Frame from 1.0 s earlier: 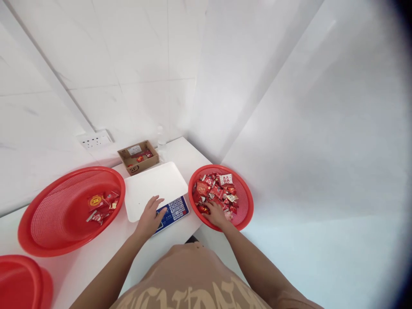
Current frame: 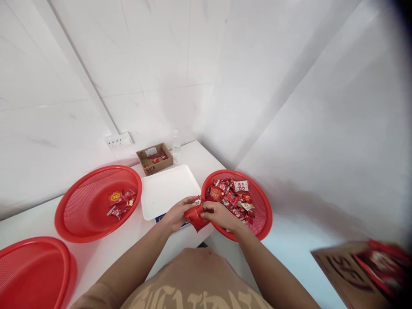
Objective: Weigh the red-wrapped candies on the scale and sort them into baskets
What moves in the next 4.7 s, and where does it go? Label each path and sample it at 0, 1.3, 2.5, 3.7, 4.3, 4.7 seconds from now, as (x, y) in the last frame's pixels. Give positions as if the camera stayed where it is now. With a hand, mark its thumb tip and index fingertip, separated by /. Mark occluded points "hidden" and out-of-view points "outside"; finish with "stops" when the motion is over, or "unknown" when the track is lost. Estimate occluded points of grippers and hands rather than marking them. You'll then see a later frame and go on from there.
large red candy packet: (195, 214) (163, 187) stops
large red candy packet: (199, 221) (204, 204) (175, 219) (173, 216) (183, 225) (220, 205)
red patterned candy packet: hidden hidden hidden (223, 210) (180, 191) (180, 191)
left hand: (197, 204)/(197, 199) (167, 185)/(164, 182) (176, 213)/(177, 210) (175, 211)/(175, 210) (186, 223)/(186, 218) (170, 207)/(166, 196)
right hand: (201, 215)/(202, 217) (206, 203)/(203, 201) (248, 200)/(245, 200) (225, 207)/(224, 208) (193, 214)/(190, 207) (223, 205)/(223, 198)

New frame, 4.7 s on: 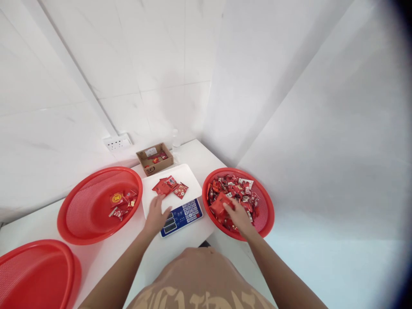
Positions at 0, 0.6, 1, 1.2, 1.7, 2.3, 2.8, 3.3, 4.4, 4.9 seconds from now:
red plastic mesh basket: (100, 204) (100, 204) (100, 204) (100, 204) (100, 204) (100, 204) (100, 204) (100, 204) (90, 205) (72, 214)
large red candy packet: (162, 188) (162, 188) (165, 193) (167, 198) hidden hidden (160, 201) stops
left hand: (171, 207)/(166, 196) (147, 203)/(141, 193) (169, 196)/(164, 186) (171, 200)/(164, 190) (178, 197)/(172, 183) (179, 196)/(176, 183) (183, 200)/(183, 187) (180, 199)/(178, 185) (99, 216)/(79, 215) unknown
right hand: (224, 203)/(224, 197) (226, 216)/(228, 204) stops

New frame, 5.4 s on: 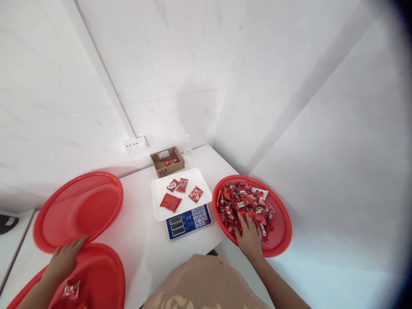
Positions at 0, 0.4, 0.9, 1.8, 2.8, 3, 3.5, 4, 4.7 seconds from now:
red plastic mesh basket: (79, 212) (111, 207) (115, 210) stops
large red candy packet: (171, 203) (171, 203) (175, 201) (127, 202) stops
small red candy with white lettering: (182, 185) (182, 185) (182, 185) (192, 182) (139, 197) (138, 201) (138, 210) stops
red patterned candy packet: (196, 194) (196, 194) (196, 194) (199, 192) (143, 195) stops
dark red wrapped candy: (173, 185) (173, 185) (173, 185) (183, 183) (133, 210) (116, 219) stops
flat red candy with round emblem: hidden hidden hidden hidden hidden hidden hidden (246, 209) (205, 216)
left hand: (78, 262)/(93, 239) (98, 226)/(107, 213) (177, 205)/(179, 197) (202, 195)/(195, 182) (141, 199)/(134, 193) (151, 197)/(143, 189) (179, 208)/(176, 199) (195, 210)/(195, 203) (198, 200)/(201, 201)
right hand: (238, 227)/(239, 214) (239, 228)/(239, 214) (239, 227)/(239, 213) (239, 228)/(239, 214) (247, 226)/(244, 212) (259, 219)/(254, 207) (250, 206)/(246, 197) (253, 199)/(249, 198) (208, 206)/(208, 197)

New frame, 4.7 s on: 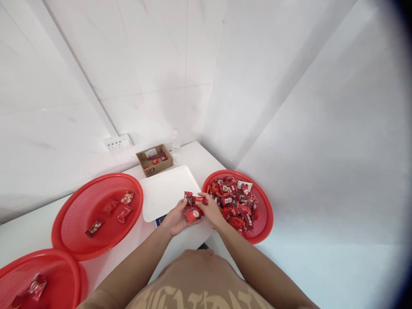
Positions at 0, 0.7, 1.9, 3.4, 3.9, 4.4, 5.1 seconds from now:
flat red candy with round emblem: (194, 214) (171, 200) stops
flat red candy with white logo: (200, 200) (179, 187) stops
small red and black candy: (189, 198) (167, 184) stops
red candy with white label: hidden hidden (241, 208) (189, 218) (173, 206) (160, 197) (166, 194)
left hand: (187, 198)/(190, 199) (168, 203)/(163, 196) (172, 214)/(172, 209) (190, 215)/(188, 215) (169, 197)/(165, 188) (174, 201)/(172, 190) (134, 215)/(133, 210)
right hand: (197, 203)/(197, 194) (212, 200)/(211, 189) (238, 209)/(243, 204) (195, 205)/(192, 205) (213, 218)/(211, 211) (211, 222)/(209, 214) (210, 222)/(209, 215)

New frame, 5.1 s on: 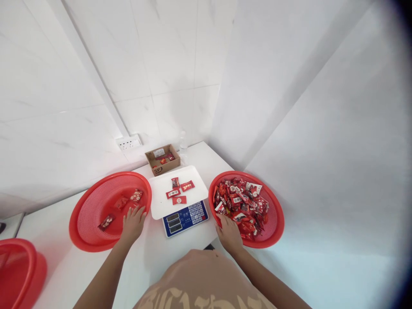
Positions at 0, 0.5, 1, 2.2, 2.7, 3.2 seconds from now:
red plastic mesh basket: (111, 211) (111, 211) (111, 211) hidden (88, 204) (88, 204)
red plastic mesh basket: (13, 274) (13, 274) (13, 274) (13, 274) (59, 282) (93, 288)
left hand: (143, 212)/(142, 207) (179, 205)/(177, 191) (189, 194)/(188, 184) unknown

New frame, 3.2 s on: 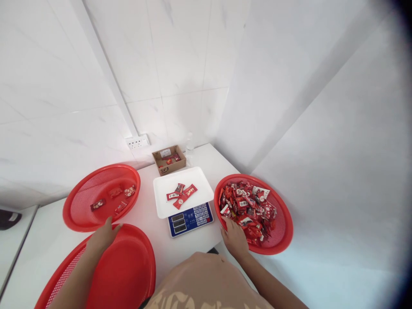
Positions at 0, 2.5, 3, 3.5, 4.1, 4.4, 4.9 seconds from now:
red plastic mesh basket: (102, 197) hidden hidden (56, 226) stops
red plastic mesh basket: (103, 279) (109, 250) stops
large red candy pouch: hidden hidden hidden (257, 218) (217, 191) (210, 184) (220, 199)
red and gold candy packet: hidden hidden hidden hidden (211, 206) (196, 192) (177, 180)
small orange-red candy: hidden hidden hidden hidden hidden (188, 195) (174, 193)
right hand: (222, 226)/(221, 217) (235, 223)/(232, 216) (242, 228)/(244, 213) (264, 209)/(263, 207) (214, 193)/(212, 193) (207, 185)/(207, 184) (218, 198)/(217, 200)

